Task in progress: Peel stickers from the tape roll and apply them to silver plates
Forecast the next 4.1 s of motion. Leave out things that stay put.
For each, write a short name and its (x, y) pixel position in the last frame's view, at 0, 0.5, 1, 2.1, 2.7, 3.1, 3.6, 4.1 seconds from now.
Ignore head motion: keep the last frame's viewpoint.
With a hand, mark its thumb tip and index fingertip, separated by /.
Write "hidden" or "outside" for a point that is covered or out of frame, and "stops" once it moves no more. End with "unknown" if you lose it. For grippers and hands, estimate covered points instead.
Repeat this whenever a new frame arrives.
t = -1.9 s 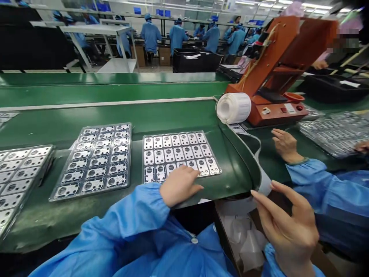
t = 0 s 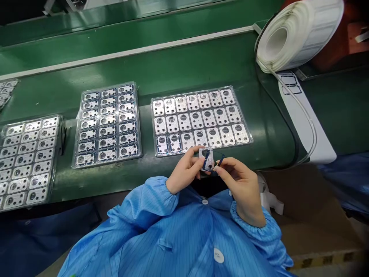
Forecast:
left hand: (208, 158)/(205, 148) (202, 151)/(205, 148) (202, 150)/(206, 149) (213, 167)/(207, 150) (210, 164)/(207, 150) (209, 163)/(206, 150) stops

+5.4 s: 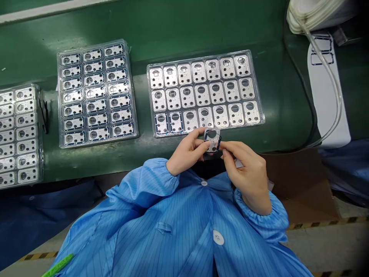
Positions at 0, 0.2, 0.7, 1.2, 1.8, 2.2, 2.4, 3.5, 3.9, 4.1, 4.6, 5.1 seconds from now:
silver plate with holes: (212, 140) (211, 140) (205, 137) (207, 140) (209, 144) (215, 149) (218, 150) (219, 155) (216, 156) (207, 150) (155, 97) (153, 101)
dark blue outline sticker: (212, 142) (211, 141) (205, 138) (207, 142) (209, 145) (215, 150) (218, 151) (219, 156) (216, 157) (207, 151) (156, 98) (153, 102)
left hand: (214, 143)/(211, 132) (214, 142)/(211, 131) (216, 147)/(210, 132) (217, 155)/(212, 138) (219, 158)/(216, 140) (224, 165)/(225, 140) (225, 161)/(225, 143) (224, 151)/(214, 156) (221, 152)/(213, 157) (212, 142)/(205, 152) (154, 91)/(155, 82) (149, 97)/(149, 91)
right hand: (226, 152)/(216, 144) (227, 153)/(216, 144) (222, 158)/(207, 143) (228, 153)/(212, 143) (223, 146)/(218, 143) (225, 143)/(221, 151) (227, 143)/(227, 156) (228, 146)/(226, 158) (226, 148)/(227, 161) (213, 153)/(215, 164) (219, 148)/(209, 150) (221, 145)/(213, 149)

